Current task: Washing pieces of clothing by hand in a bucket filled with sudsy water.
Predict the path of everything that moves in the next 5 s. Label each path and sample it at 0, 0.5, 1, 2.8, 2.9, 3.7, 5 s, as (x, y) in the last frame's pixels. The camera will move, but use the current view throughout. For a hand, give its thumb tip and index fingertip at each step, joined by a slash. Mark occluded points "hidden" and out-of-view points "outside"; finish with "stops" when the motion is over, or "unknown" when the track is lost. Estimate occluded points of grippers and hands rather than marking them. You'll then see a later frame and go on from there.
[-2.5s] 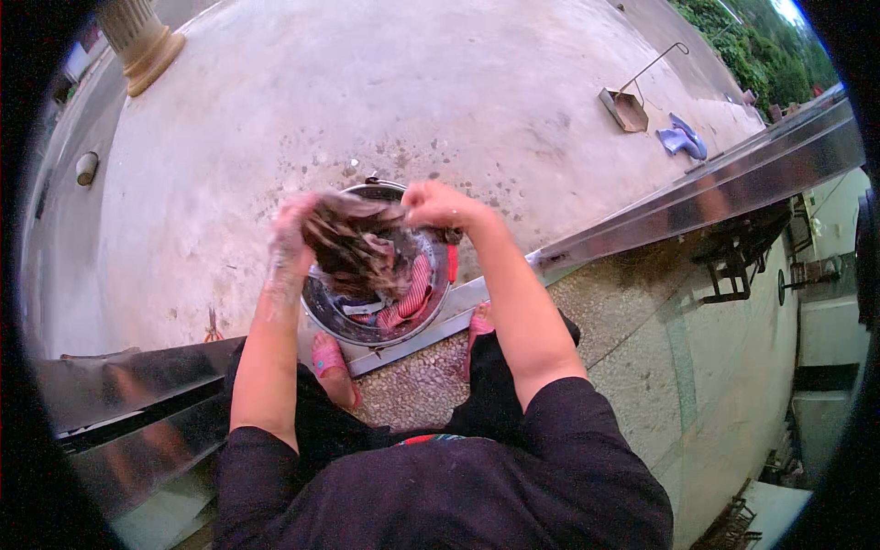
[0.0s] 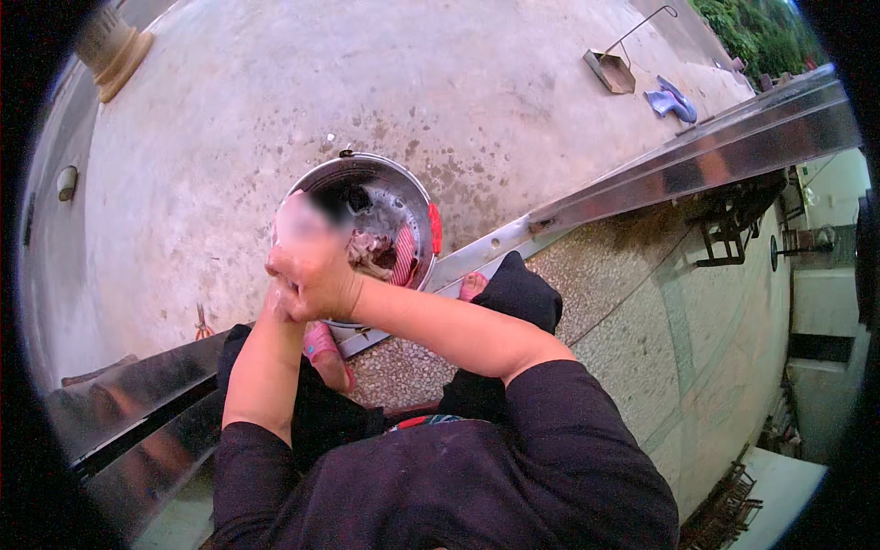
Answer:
brown patterned garment: (360, 247) (351, 255) (324, 224) (362, 207) (344, 231) (346, 211) (347, 234)
left hand: (293, 209)/(305, 206) (319, 200)/(331, 197) (253, 169)/(269, 160) (307, 188)/(318, 182) (306, 194)/(323, 193) (343, 211)/(345, 191) (328, 199)/(344, 192)
right hand: (292, 256)/(290, 249) (328, 195)/(329, 188) (339, 202)/(336, 215) (374, 155)/(372, 161) (293, 277)/(294, 261) (348, 138)/(338, 158) (336, 186)/(344, 186)

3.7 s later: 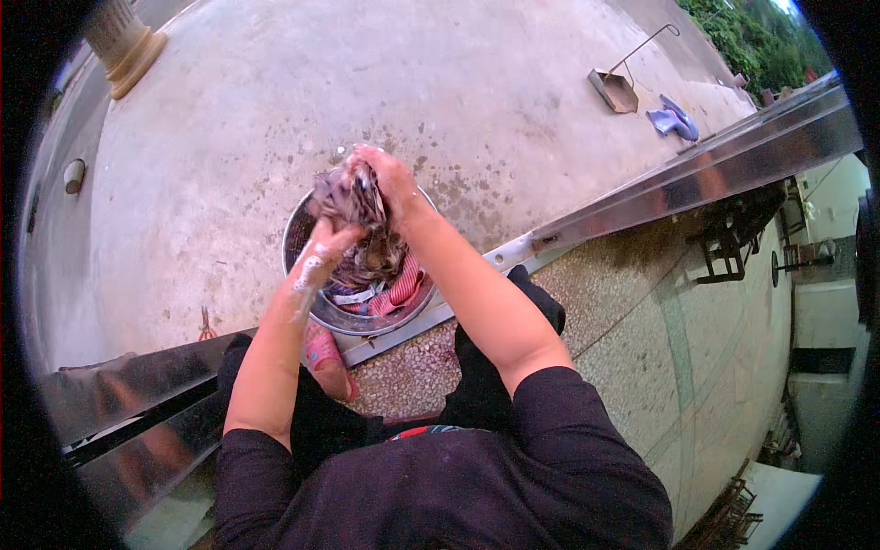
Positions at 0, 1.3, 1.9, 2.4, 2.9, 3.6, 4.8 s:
brown patterned garment: (357, 220) (357, 243) (360, 245) (364, 229) (361, 248) (300, 215) (312, 202)
left hand: (355, 219)/(356, 201) (340, 208)/(355, 202) (323, 204)/(329, 192) (310, 220)/(316, 220) (357, 235)/(355, 218) (253, 183)/(265, 173) (237, 176)/(257, 156)
right hand: (362, 150)/(351, 168) (348, 196)/(355, 196) (343, 207)/(337, 198) (315, 226)/(325, 225) (360, 178)/(369, 188) (346, 256)/(344, 241) (356, 207)/(356, 210)

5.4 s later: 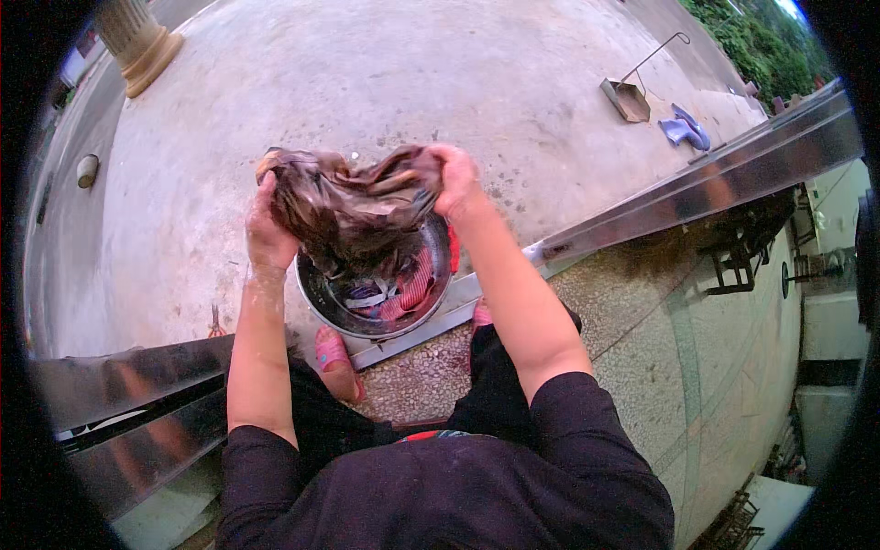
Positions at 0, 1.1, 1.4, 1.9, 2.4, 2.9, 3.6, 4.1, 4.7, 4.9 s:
brown patterned garment: (351, 209) (381, 196) (385, 222) (402, 202) (412, 182) (417, 192) (380, 202) (424, 222) (398, 192) (410, 188)
left hand: (266, 177)/(289, 160) (376, 212)/(357, 178) (362, 202)/(348, 181) (345, 197)/(346, 201) (397, 219)/(382, 194) (416, 228)/(402, 193) (299, 187)/(320, 167) (388, 246)/(387, 228) (382, 183)/(352, 157) (425, 222)/(383, 180)
right hand: (428, 143)/(413, 146) (385, 161)/(372, 156) (375, 200)/(367, 198) (471, 116)/(459, 112) (450, 123)/(424, 113) (473, 140)/(438, 139) (392, 147)/(395, 148) (436, 134)/(438, 137) (460, 125)/(465, 127) (468, 123)/(469, 122)

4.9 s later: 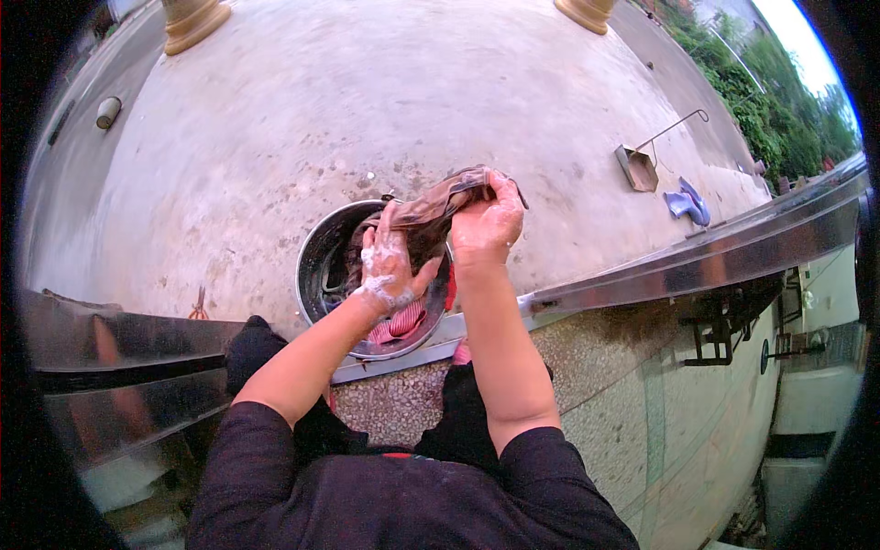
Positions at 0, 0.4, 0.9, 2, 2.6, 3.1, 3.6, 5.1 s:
brown patterned garment: (424, 224) (426, 220) (407, 261) (406, 264) (401, 259) (387, 253) (401, 279) (380, 285)
left hand: (429, 258)/(399, 210) (403, 246)/(398, 211) (380, 251)/(379, 220) (336, 219)/(343, 230) (382, 261)/(379, 255) (338, 211)/(355, 212) (345, 243)/(357, 243) (333, 244)/(336, 250)
right hand: (489, 174)/(491, 174) (494, 178)/(495, 179) (485, 183)/(482, 174) (326, 252)/(333, 259) (425, 186)/(418, 185) (397, 212)/(395, 196) (348, 233)/(357, 239) (318, 269)/(328, 267)

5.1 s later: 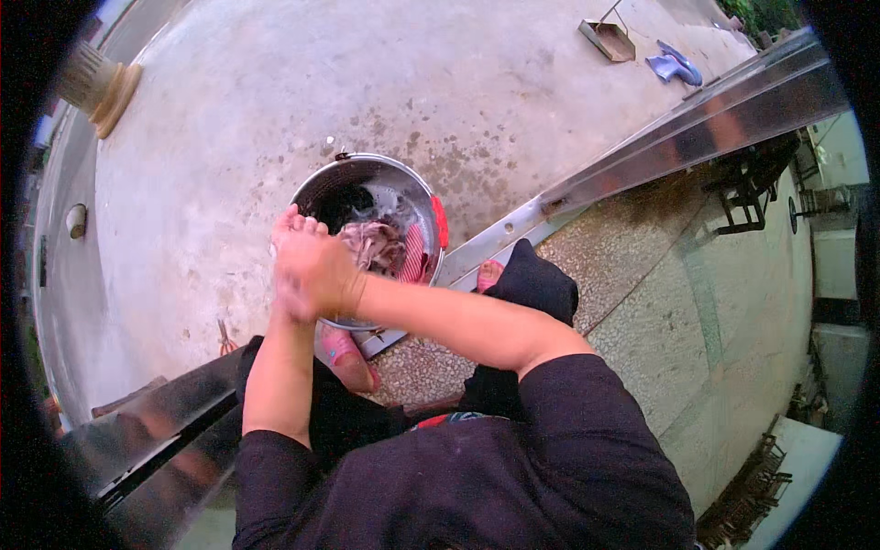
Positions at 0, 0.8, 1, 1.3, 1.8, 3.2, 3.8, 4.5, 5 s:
brown patterned garment: (369, 247) (347, 261) (350, 228) (379, 184) (399, 173) (356, 253) (351, 263) (371, 221) (347, 255)
left hand: (308, 224)/(312, 230) (303, 180)/(315, 198) (326, 194)/(323, 181) (368, 239)/(372, 221) (351, 218)/(353, 211) (310, 211)/(319, 217) (310, 215)/(324, 211) (290, 234)/(308, 212) (302, 212)/(315, 212)
right hand: (296, 258)/(305, 251) (327, 233)/(322, 192) (331, 185)/(324, 165) (386, 131)/(365, 101) (439, 103)/(428, 79) (320, 201)/(331, 203) (321, 202)/(331, 206) (305, 226)/(314, 223) (339, 195)/(347, 192)

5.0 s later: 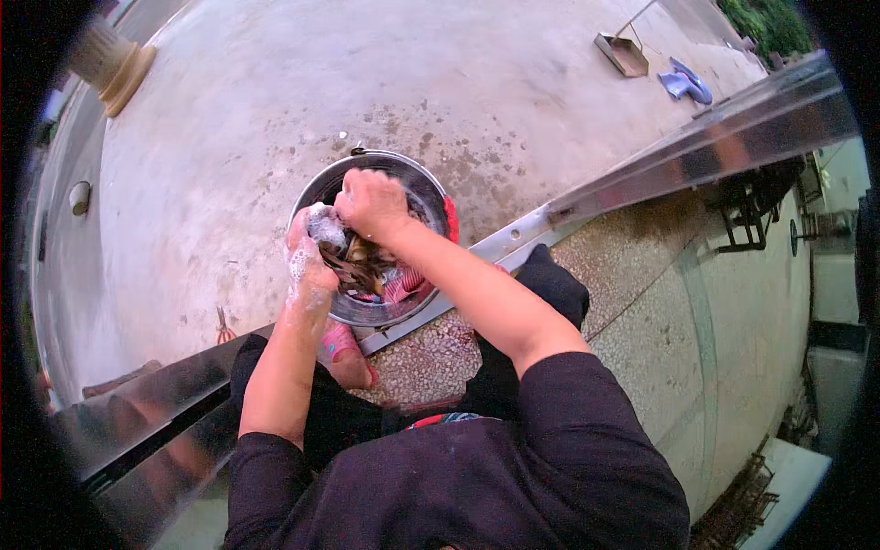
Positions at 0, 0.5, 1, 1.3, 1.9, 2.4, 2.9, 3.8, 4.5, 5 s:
brown patterned garment: (349, 253) (341, 236) (344, 233) (344, 233) (332, 225) (352, 229) (341, 225) (363, 240) (359, 224) (361, 247)
left hand: (305, 207)/(318, 208) (288, 196)/(299, 194) (285, 193)/(292, 194) (284, 195)/(294, 195) (293, 199)/(298, 192) (363, 224)/(334, 179) (288, 209)/(296, 189) (298, 240)/(310, 234) (306, 207)/(323, 192) (305, 222)/(321, 216)
right hand: (344, 192)/(352, 190) (498, 524)/outside (499, 507)/outside (532, 515)/outside (364, 229)/(364, 211) (345, 218)/(337, 196) (367, 182)/(347, 160) (286, 269)/(297, 260) (343, 184)/(340, 177) (289, 274)/(292, 258)

